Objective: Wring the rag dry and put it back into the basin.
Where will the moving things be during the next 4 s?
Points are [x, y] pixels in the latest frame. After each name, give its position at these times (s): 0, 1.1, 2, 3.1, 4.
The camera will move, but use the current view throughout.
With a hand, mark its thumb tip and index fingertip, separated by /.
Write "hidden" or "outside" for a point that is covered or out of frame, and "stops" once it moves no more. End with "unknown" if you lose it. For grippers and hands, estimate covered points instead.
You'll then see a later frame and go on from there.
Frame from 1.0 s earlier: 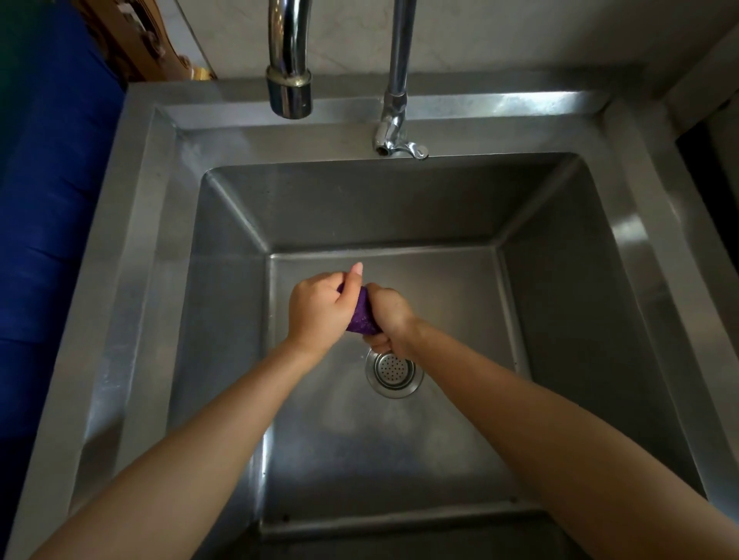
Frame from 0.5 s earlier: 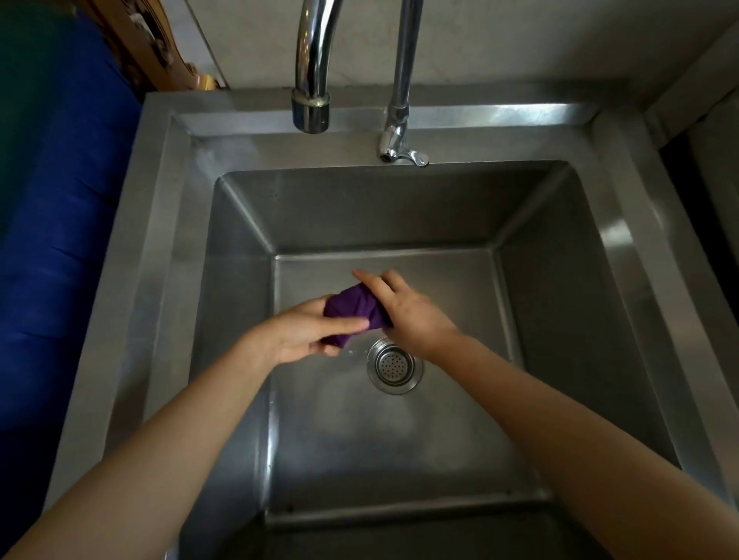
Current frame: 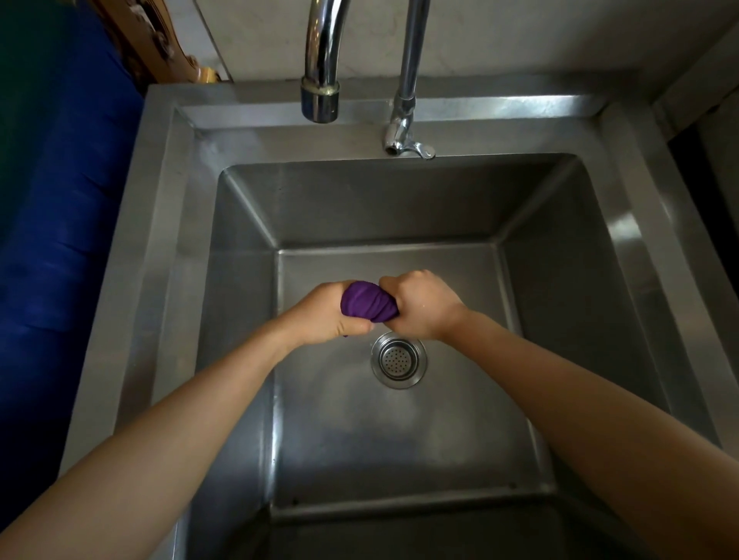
purple rag: [368, 301] [508, 316] outside hidden outside
left hand: [370, 326]/[376, 303] [489, 253]/[494, 303] outside unknown
right hand: [382, 306]/[389, 297] [534, 306]/[512, 288] outside unknown

